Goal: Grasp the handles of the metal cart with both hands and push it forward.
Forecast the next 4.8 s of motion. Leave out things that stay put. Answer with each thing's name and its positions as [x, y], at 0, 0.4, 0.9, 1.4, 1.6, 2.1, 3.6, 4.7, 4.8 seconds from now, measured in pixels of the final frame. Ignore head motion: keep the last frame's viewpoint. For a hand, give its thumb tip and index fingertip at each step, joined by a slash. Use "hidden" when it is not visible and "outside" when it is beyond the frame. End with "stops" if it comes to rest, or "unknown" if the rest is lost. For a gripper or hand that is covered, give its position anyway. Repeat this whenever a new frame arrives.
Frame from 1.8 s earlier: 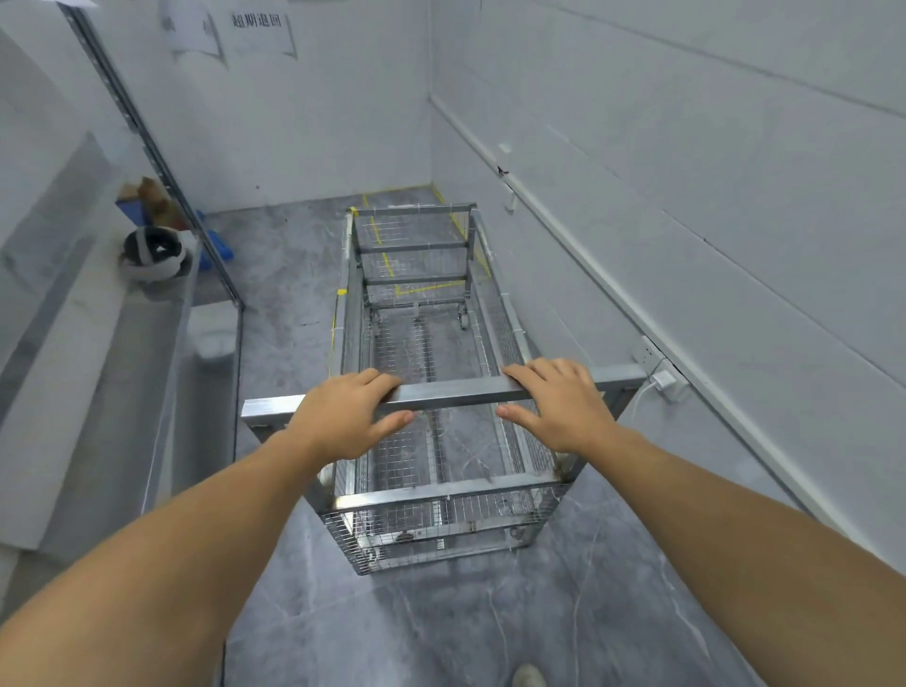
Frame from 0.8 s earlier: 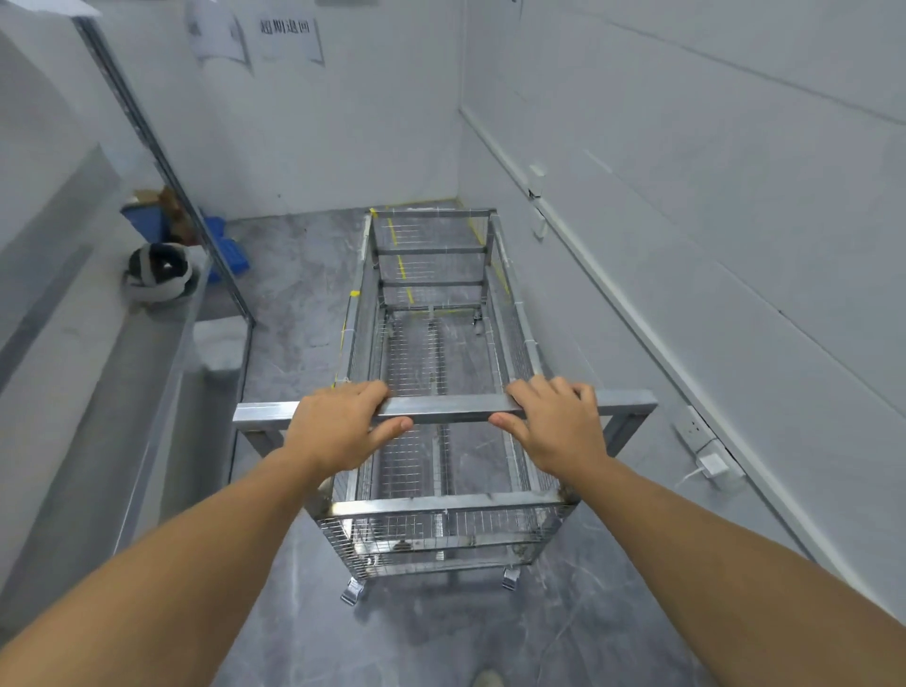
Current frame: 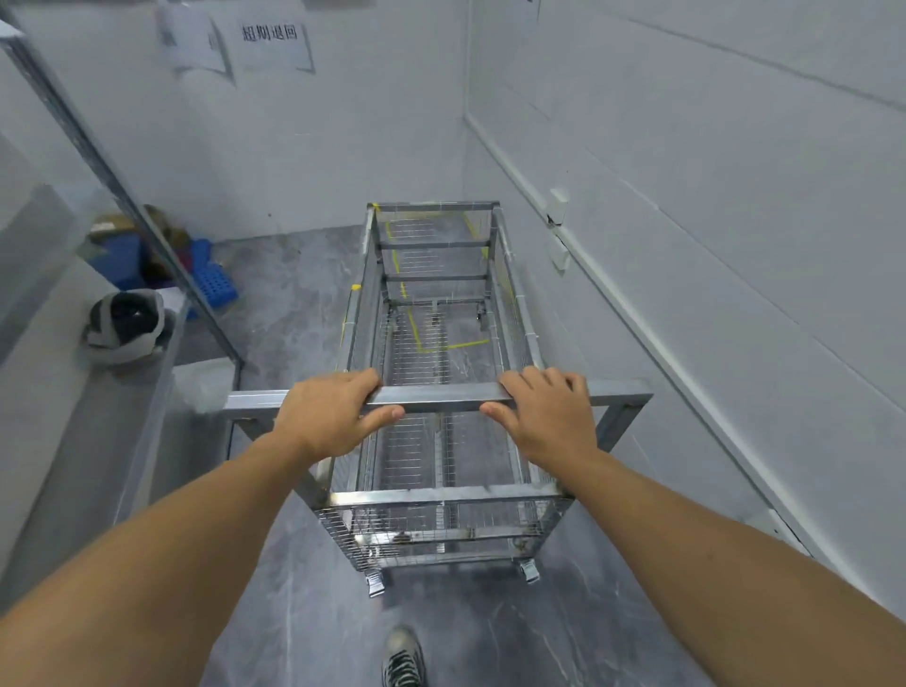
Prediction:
metal wire cage cart: [440, 385] [392, 299] [398, 231] [423, 176] [425, 161] [423, 137] [442, 116] stops
left hand: [401, 406]/[369, 399] [358, 311]/[335, 309] [377, 238]/[357, 240] [404, 179]/[387, 187] [411, 166]/[394, 172] [413, 138]/[398, 145] [430, 114]/[415, 125] stops
right hand: [486, 400]/[508, 394] [426, 310]/[447, 312] [432, 238]/[449, 242] [450, 180]/[461, 188] [454, 167]/[466, 175] [450, 136]/[460, 146] [463, 118]/[471, 124] stops

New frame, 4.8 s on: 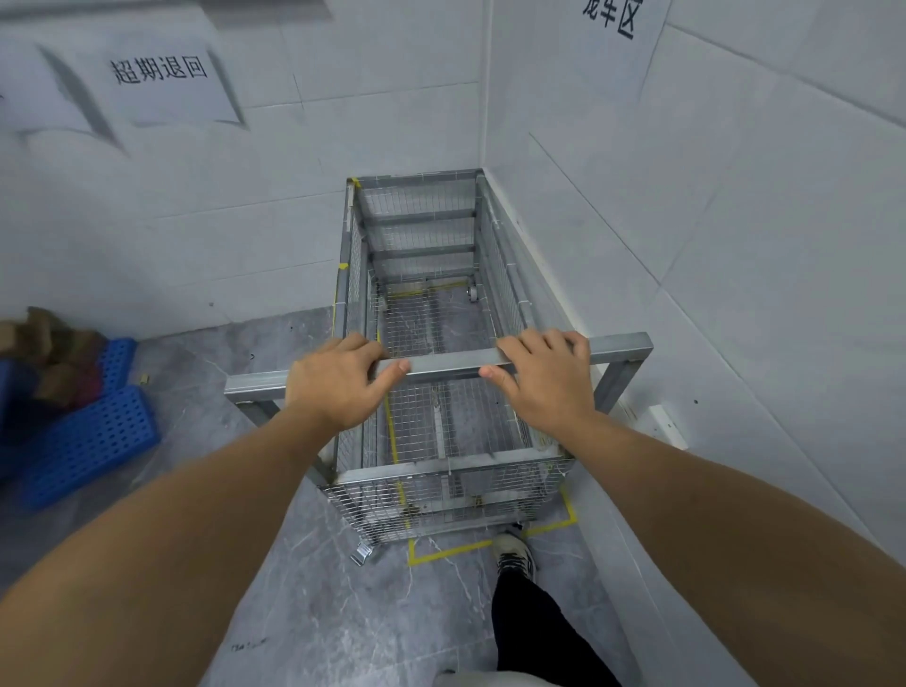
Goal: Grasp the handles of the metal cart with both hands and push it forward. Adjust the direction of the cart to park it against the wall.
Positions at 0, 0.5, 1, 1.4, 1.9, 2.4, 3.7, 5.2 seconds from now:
metal wire cage cart: [435, 358] [433, 358] [458, 344] [464, 344] [429, 360] [412, 364] [400, 361] [352, 357]
left hand: [405, 357]/[387, 362] [409, 373]/[373, 369] [451, 362]/[409, 364] [441, 365]/[403, 363] [405, 376]/[367, 373] [404, 375]/[367, 370] [399, 373]/[366, 375] [327, 387]/[335, 370]
right hand: [486, 361]/[505, 354] [487, 363]/[506, 353] [525, 350]/[549, 344] [516, 353]/[538, 345] [483, 365]/[510, 358] [483, 361]/[510, 354] [436, 372]/[469, 362] [427, 368]/[465, 349]

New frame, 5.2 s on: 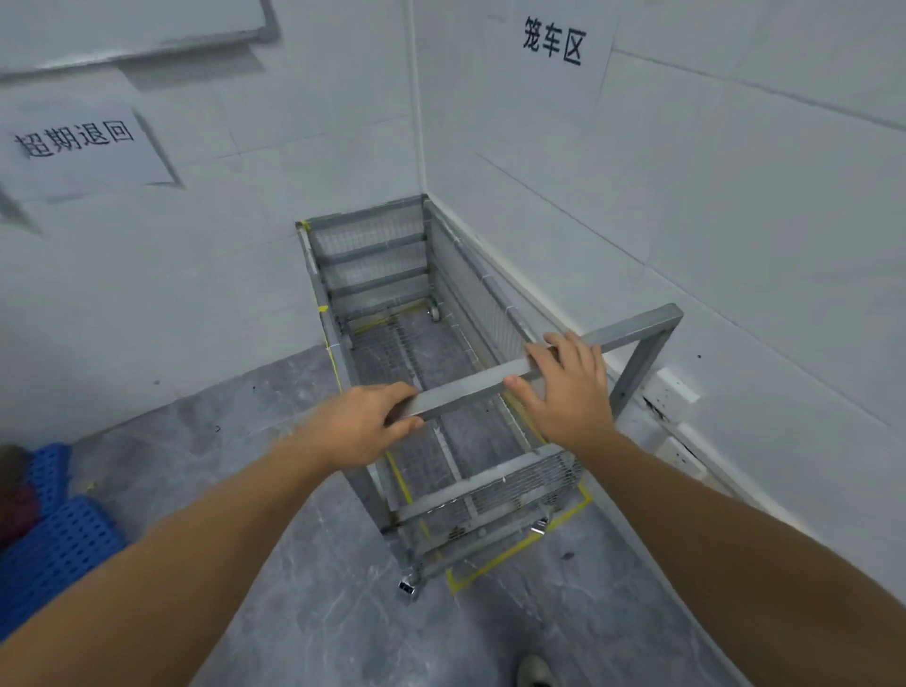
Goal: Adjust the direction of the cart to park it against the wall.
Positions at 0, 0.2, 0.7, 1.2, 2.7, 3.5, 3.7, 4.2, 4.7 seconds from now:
metal wire cage cart: [432, 382] [399, 395] [380, 372] [421, 334] [498, 360] [531, 332] [525, 321] [554, 330] [531, 335]
left hand: [422, 416]/[416, 400] [396, 423]/[406, 399] [393, 414]/[406, 396] [473, 381]/[478, 360] [504, 381]/[490, 361] [537, 355]/[500, 361] [529, 356]/[492, 364] [539, 349]/[502, 357] [540, 351]/[502, 360]
right hand: [511, 374]/[528, 351] [499, 364]/[536, 341] [495, 354]/[557, 348] [553, 320]/[608, 309] [584, 346]/[584, 316] [595, 321]/[587, 302] [588, 322]/[586, 305] [600, 317]/[597, 310] [597, 321]/[597, 311]

